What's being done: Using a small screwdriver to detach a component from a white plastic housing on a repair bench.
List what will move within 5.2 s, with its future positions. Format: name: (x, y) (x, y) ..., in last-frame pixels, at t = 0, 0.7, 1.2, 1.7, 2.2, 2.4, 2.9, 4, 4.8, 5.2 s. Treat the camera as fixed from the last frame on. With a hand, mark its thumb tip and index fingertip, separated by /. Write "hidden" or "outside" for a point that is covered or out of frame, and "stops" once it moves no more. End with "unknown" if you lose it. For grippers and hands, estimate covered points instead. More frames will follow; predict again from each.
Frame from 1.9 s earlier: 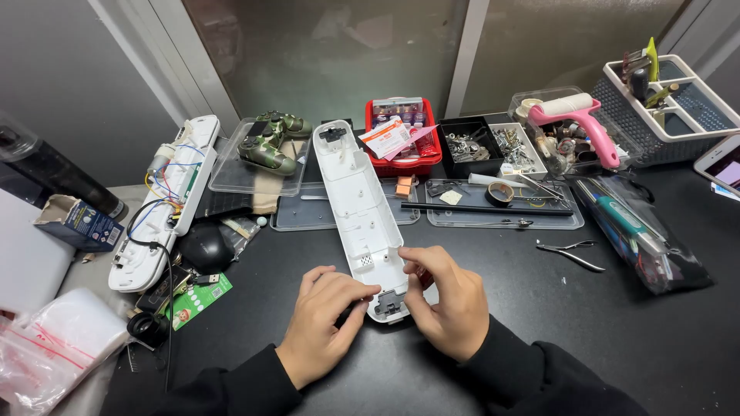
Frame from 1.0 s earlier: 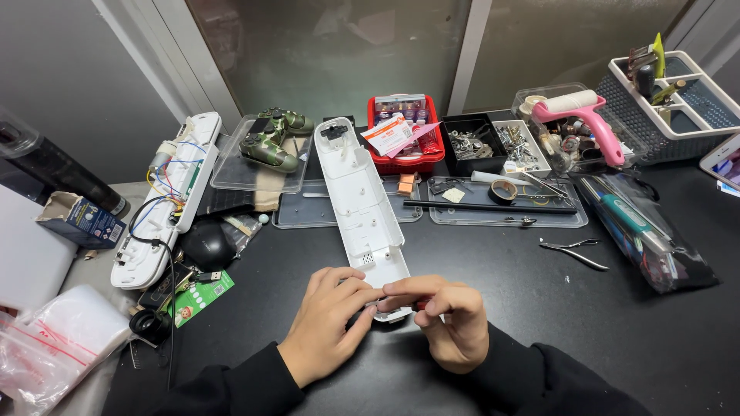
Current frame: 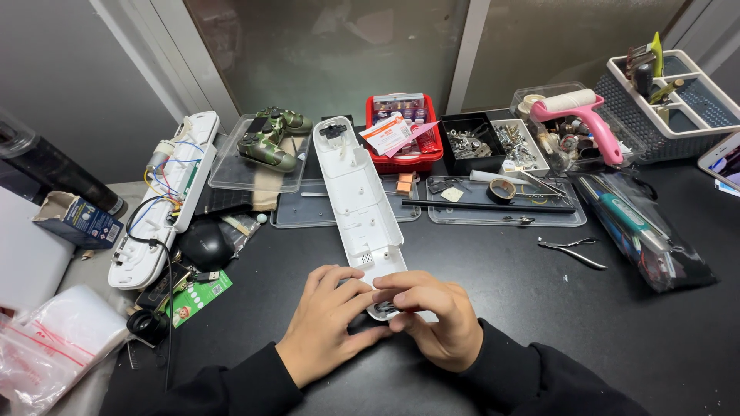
small red-handled screwdriver: (408, 304) (402, 304) (400, 303) (391, 307) hidden hidden hidden hidden (397, 289) (391, 294)
left hand: (390, 328)/(384, 297) (387, 321)/(381, 302) (387, 322)/(382, 301) (388, 330)/(377, 311) (379, 329)/(362, 321) (386, 326)/(370, 316) (385, 327)/(367, 322) (383, 329)/(375, 315) (387, 336)/(367, 319) (385, 332)/(369, 320)
right hand: (394, 314)/(401, 303) (389, 310)/(394, 292) (382, 312)/(391, 287) (369, 315)/(382, 290) (366, 326)/(367, 314) (369, 324)/(378, 304) (369, 318)/(360, 306) (355, 305)/(352, 316) (401, 298)/(403, 277) (380, 307)/(391, 269)

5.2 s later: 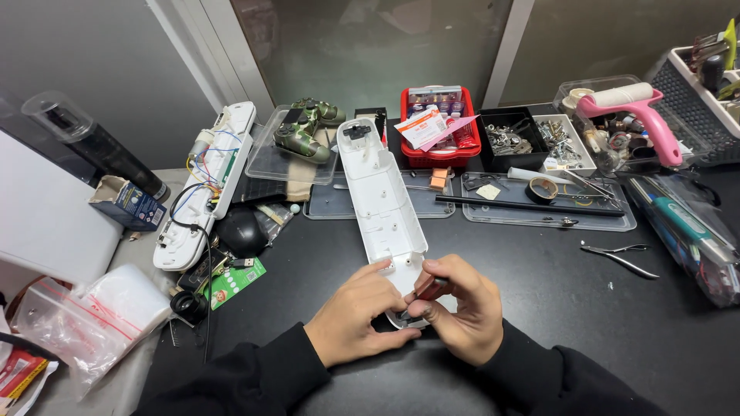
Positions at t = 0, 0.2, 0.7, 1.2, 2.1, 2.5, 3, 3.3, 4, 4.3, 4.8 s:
small red-handled screwdriver: (427, 292) (423, 288) (428, 289) (433, 288) (432, 284) (424, 285) (411, 273) (410, 278) (418, 284) (420, 284) (415, 287)
left hand: (417, 330)/(401, 317) (419, 332)/(399, 313) (419, 329)/(403, 310) (405, 315)/(393, 310) stops
right hand: (414, 305)/(428, 267) (413, 299)/(431, 253) (424, 297)/(439, 259) (436, 297)/(445, 255) (432, 292)/(445, 260) (410, 295)/(436, 257) (393, 271)/(407, 245) (391, 279)/(408, 249) (409, 293)/(420, 257) (419, 293)/(423, 254) (423, 289)/(418, 267)

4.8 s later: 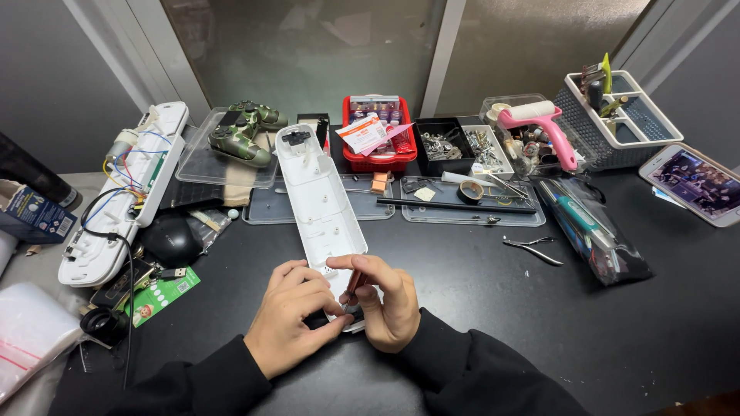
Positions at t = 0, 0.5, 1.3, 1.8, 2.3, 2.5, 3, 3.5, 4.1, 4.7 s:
left hand: (348, 317)/(335, 318) (338, 304)/(334, 315) (324, 309)/(341, 316) stops
right hand: (361, 286)/(355, 264) (365, 277)/(360, 250) (360, 287)/(362, 256) (373, 292)/(367, 273) (355, 298)/(362, 268) (351, 297)/(360, 267) (343, 293)/(359, 261) (341, 293)/(356, 254) (347, 296)/(356, 264) (357, 295)/(357, 265)

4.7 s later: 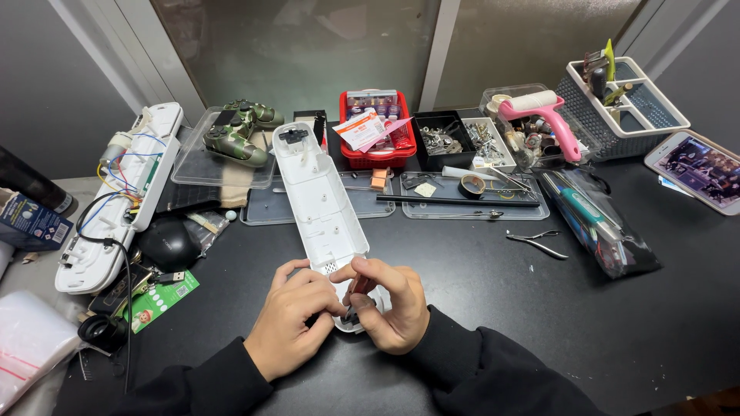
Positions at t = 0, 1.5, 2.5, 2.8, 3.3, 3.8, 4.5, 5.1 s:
small red-handled screwdriver: (361, 287) (369, 292) (366, 290) (363, 286) (359, 287) (368, 279) (372, 280) (360, 304)
left hand: (328, 308)/(340, 321) (327, 308)/(341, 320) (327, 308)/(339, 321) (328, 307)/(342, 320) (326, 309)/(341, 320) (328, 309)/(340, 321) (326, 308)/(341, 319) (330, 299)/(347, 292)
right hand: (358, 295)/(356, 265) (377, 296)/(367, 276) (375, 294)/(364, 270) (352, 298)/(358, 265) (351, 293)/(355, 264) (373, 284)/(372, 249) (388, 278)/(372, 254) (344, 320)/(364, 310)

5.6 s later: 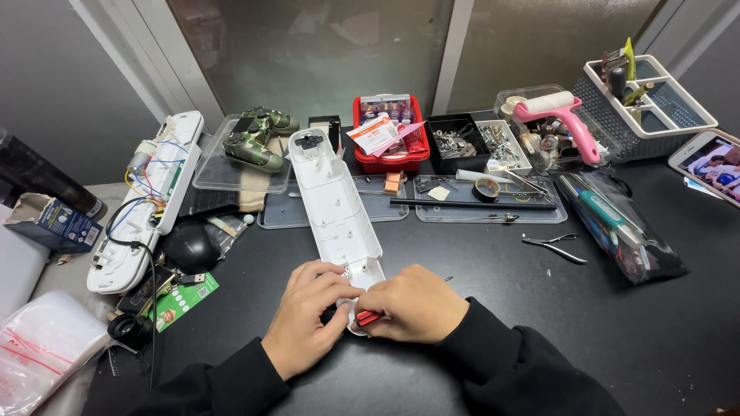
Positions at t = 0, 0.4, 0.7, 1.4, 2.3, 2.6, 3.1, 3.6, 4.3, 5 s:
right hand: (368, 321)/(372, 319) (369, 320)/(372, 320) (369, 322)/(372, 320) (372, 323)/(366, 321) (362, 321)/(356, 311) (365, 321)/(355, 311) (369, 322)/(368, 318) (372, 324)/(358, 321) (372, 323)/(357, 322) (368, 320)/(365, 318)

